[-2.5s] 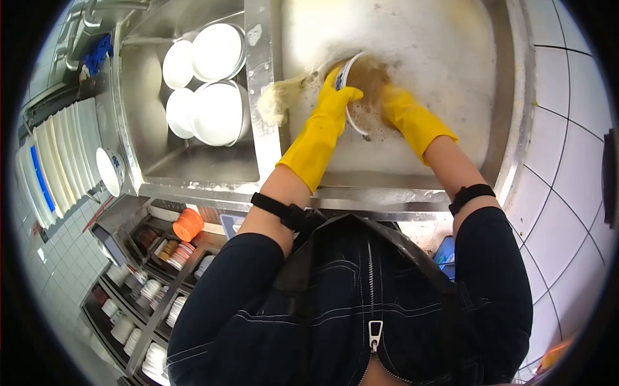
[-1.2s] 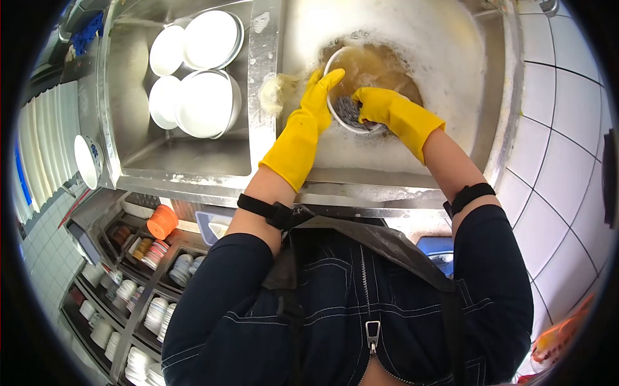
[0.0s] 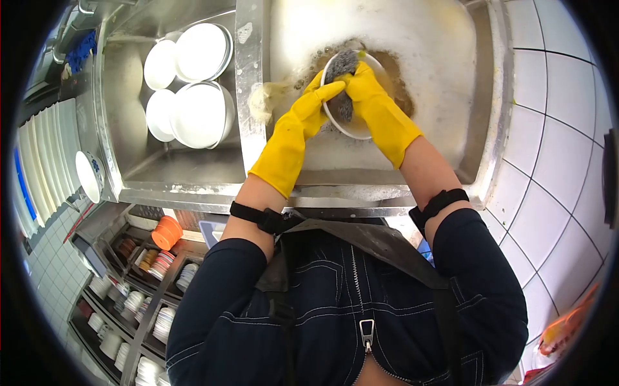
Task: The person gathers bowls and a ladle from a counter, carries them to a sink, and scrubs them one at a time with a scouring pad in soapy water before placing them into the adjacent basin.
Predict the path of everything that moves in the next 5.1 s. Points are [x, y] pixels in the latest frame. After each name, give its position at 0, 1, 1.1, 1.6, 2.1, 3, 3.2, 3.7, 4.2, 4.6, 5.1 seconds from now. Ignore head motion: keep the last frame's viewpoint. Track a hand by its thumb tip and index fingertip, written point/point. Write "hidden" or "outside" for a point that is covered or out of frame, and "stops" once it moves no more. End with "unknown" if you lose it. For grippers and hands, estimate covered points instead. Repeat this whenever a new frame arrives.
white bowl with blue floral pattern: [354, 96] [343, 100] [347, 85] [361, 93] [349, 88] [337, 98] [338, 101] [346, 67] [296, 65] [155, 131] [166, 118]
steel wool scouring pad: [341, 77] [384, 80] [380, 89] [369, 118] [368, 122] [343, 72] [368, 85] [384, 111] [392, 118] [276, 147] [219, 137]
left hand: [340, 85]/[341, 70] [339, 95]/[334, 68] [346, 101]/[335, 62] [358, 115]/[347, 70] [327, 81]/[334, 83] [331, 90]/[337, 88] [330, 89]/[337, 88] [303, 57]/[324, 50] [217, 59]/[252, 40] [135, 127]/[163, 112] [193, 141]/[192, 137]
right hand: [337, 78]/[338, 64] [381, 60]/[383, 59] [382, 65]/[375, 70] [374, 77]/[367, 85] [367, 89]/[363, 100] [340, 56]/[339, 53] [355, 65]/[361, 66] [381, 77]/[364, 87] [394, 76]/[367, 88] [246, 85]/[239, 97] [199, 99]/[198, 108]

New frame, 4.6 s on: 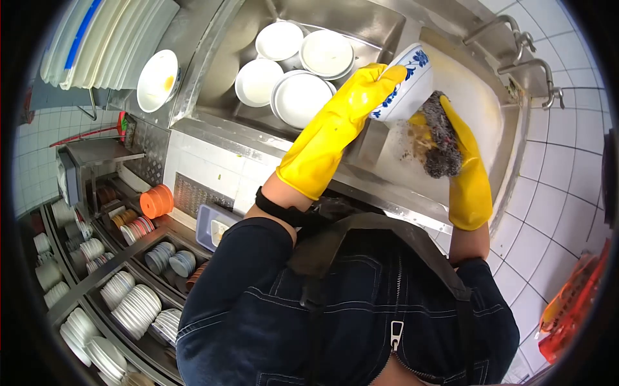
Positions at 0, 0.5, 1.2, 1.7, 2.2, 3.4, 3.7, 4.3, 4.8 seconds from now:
white bowl with blue floral pattern: [404, 85] [302, 81] [315, 97] [305, 101] stops
white bowl with blue floral pattern: [158, 80] [158, 80] [158, 80] [158, 81] [167, 81] [430, 137] [415, 145] [411, 140] [414, 137]
steel wool scouring pad: [439, 137] [337, 123] [343, 112] [380, 88] [456, 148] [453, 148] [436, 154] [405, 165] [413, 126]
left hand: [401, 73]/[408, 80] [323, 112]/[317, 110] [334, 117]/[332, 113] [151, 105]/[163, 103] [172, 100]/[175, 95] [421, 134]/[427, 121] [410, 136]/[410, 127] [406, 127]/[399, 115] [404, 130]/[405, 111]
right hand: [447, 102]/[430, 104] [338, 86]/[326, 92] [342, 83]/[337, 90] [384, 51]/[374, 55] [474, 125]/[462, 122] [459, 153]/[458, 147] [426, 147]/[424, 146] [398, 147]/[395, 145] [420, 136]/[422, 127]

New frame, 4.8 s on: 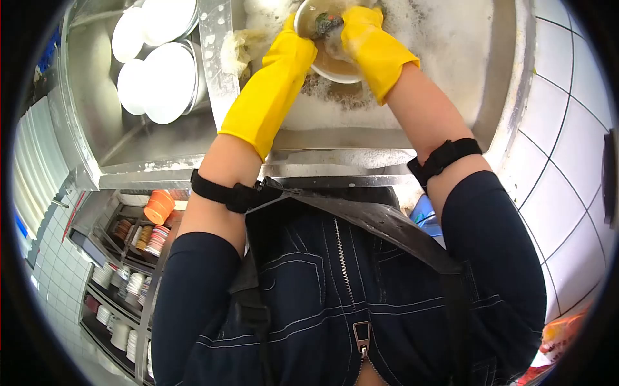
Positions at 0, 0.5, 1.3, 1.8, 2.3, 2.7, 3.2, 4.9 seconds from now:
white bowl with blue floral pattern: [334, 41] [331, 42] [339, 46] [345, 57] [350, 50] [366, 43] [324, 45] [327, 24]
steel wool scouring pad: [327, 25] [338, 70] [326, 68] [358, 13] [403, 60] [401, 79] hidden [364, 25]
left hand: [306, 40]/[298, 13] [298, 43]/[297, 13] [299, 44]/[301, 11] [310, 44]/[322, 19] [320, 26]/[328, 9] [370, 38]/[362, 13] [352, 30]/[346, 38] [308, 11]/[317, 3]
right hand: [345, 35]/[346, 20] [346, 64]/[337, 59] [337, 79]/[330, 58] [368, 10]/[360, 1] [376, 45]/[391, 17] [379, 39]/[387, 35] [363, 57]/[375, 47] [350, 33]/[363, 7]

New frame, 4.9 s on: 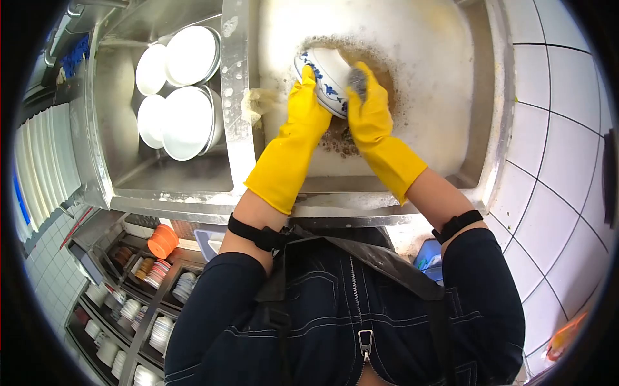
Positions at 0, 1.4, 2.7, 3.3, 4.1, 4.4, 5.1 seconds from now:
white bowl with blue floral pattern: [327, 81] [326, 126] [105, 145] [161, 121] [188, 150] [188, 150] hidden
steel wool scouring pad: [357, 82] [398, 115] outside outside outside outside hidden
left hand: [310, 70]/[319, 63] [304, 85]/[304, 73] [165, 138]/[162, 135] [208, 134]/[211, 132] [182, 94]/[179, 94] [384, 385]/[406, 348] [515, 310]/[513, 307]
right hand: [345, 89]/[356, 65] [393, 103]/[394, 97] outside outside [451, 312]/[473, 309] [448, 337]/[458, 333] [456, 329]/[454, 324]

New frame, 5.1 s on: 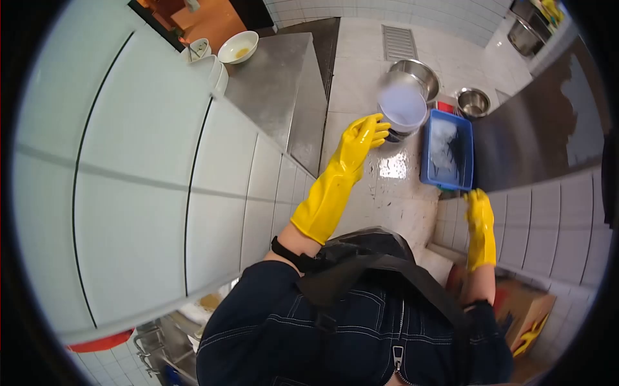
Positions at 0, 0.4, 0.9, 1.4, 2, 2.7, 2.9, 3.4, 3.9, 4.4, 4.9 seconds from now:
white bowl with orange sauce residue: [238, 47] [238, 47] [238, 47] [238, 47] [238, 47] [237, 58] [241, 51] [218, 38] [196, 56] [199, 52] [202, 58]
metal ladle: hidden [192, 52] [192, 52] [192, 52] [192, 52] [192, 52] [192, 52] [192, 52] [192, 52] [192, 52] [192, 35]
left hand: [368, 119]/[378, 116] [315, 62]/[321, 64] [254, 54]/[257, 57] [224, 56]/[226, 62] [243, 86]/[245, 91] [328, 13]/[327, 22] [350, 14]/[348, 22] [335, 13]/[329, 22] [248, 20]/[252, 27] [202, 48]/[204, 62] [199, 61]/[196, 72]
right hand: [472, 191]/[470, 189] [451, 108]/[447, 117] [354, 30]/[365, 42] [373, 17]/[378, 25] [249, 18]/[258, 24] [247, 46]/[256, 52] [251, 41]/[257, 50] [231, 26]/[237, 37] [201, 42]/[200, 44] [199, 39]/[204, 42] [199, 38]/[197, 45]

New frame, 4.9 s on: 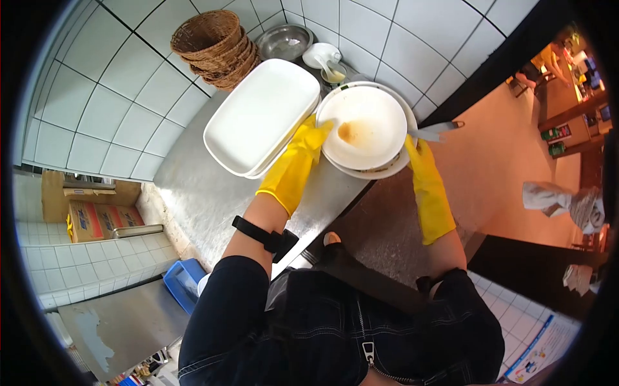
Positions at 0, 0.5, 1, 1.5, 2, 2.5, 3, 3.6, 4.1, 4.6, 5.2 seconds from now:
white bowl with orange sauce residue: [363, 128] [364, 144] [312, 214] [176, 296] [135, 331] [94, 273] [79, 230] [76, 164] [81, 123] [101, 86] [116, 54]
large white bowl with green food scraps: [368, 135] [367, 149] [312, 223] [176, 311] [134, 332] [90, 267] [75, 226] [71, 163] [77, 121] [97, 85] [113, 52]
metal ladle: [437, 128] [437, 140] [409, 187] [180, 275] [113, 290] [84, 219] [75, 184] [78, 127] [88, 97] [112, 63] [131, 33]
left hand: [331, 120]/[324, 111] [333, 147]/[327, 126] [271, 234]/[259, 208] [158, 338]/[145, 324] [135, 350]/[132, 344] [87, 285]/[87, 284] [74, 244]/[74, 242] [62, 173]/[64, 170] [71, 128]/[73, 125] [86, 89]/[89, 85] [106, 56]/[107, 54]
right hand: [406, 138]/[407, 131] [408, 148]/[409, 140] [364, 208]/[373, 187] [193, 275]/[195, 268] [130, 317]/[127, 308] [96, 249]/[96, 244] [77, 211]/[79, 208] [79, 148]/[82, 145] [81, 108]/[83, 110] [109, 74]/[113, 74] [122, 45]/[125, 44]

